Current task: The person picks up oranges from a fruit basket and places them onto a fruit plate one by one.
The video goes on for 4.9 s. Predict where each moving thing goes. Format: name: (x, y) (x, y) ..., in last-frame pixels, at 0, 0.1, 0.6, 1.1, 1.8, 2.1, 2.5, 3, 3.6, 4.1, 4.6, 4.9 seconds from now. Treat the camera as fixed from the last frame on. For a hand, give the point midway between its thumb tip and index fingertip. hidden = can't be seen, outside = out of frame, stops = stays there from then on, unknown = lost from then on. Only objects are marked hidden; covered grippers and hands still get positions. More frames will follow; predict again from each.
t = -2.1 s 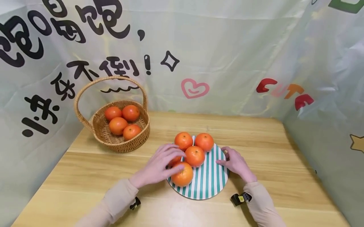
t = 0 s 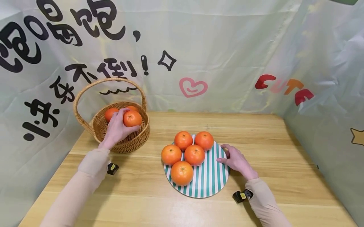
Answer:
orange: (133, 119) (132, 117) (163, 127) (192, 154) (204, 171) (204, 174) (206, 178) stops
left hand: (136, 119) (137, 117) (167, 128) (196, 154) (209, 172) (209, 175) (210, 179) stops

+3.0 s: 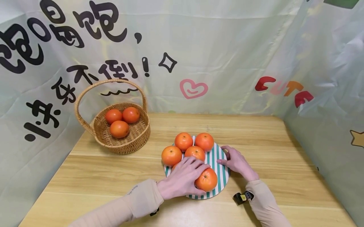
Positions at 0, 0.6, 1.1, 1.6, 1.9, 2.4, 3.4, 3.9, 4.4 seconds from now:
left hand: (211, 181) (211, 182) (211, 182) (212, 182) (211, 182) (211, 180) (213, 179) (211, 176) (203, 166)

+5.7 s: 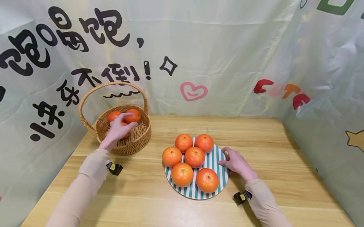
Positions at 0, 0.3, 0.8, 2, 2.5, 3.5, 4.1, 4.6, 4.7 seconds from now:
orange: (121, 131) (122, 131) (122, 130) (123, 121) (134, 115) (157, 121) (169, 130) (173, 130) (175, 131)
left hand: (137, 119) (132, 119) (130, 124) (128, 117) (138, 111) (163, 118) (177, 127) (182, 127) (183, 127)

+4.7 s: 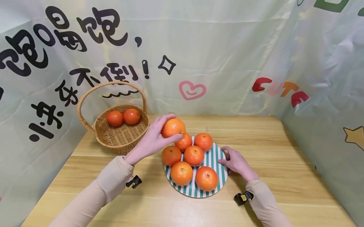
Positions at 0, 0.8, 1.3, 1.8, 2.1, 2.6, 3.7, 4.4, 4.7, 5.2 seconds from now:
orange: (174, 130) (184, 135) (190, 137) (195, 140) (197, 141) (197, 144) (196, 146) stops
left hand: (182, 126) (191, 133) (198, 135) (203, 137) (205, 139) (206, 143) stops

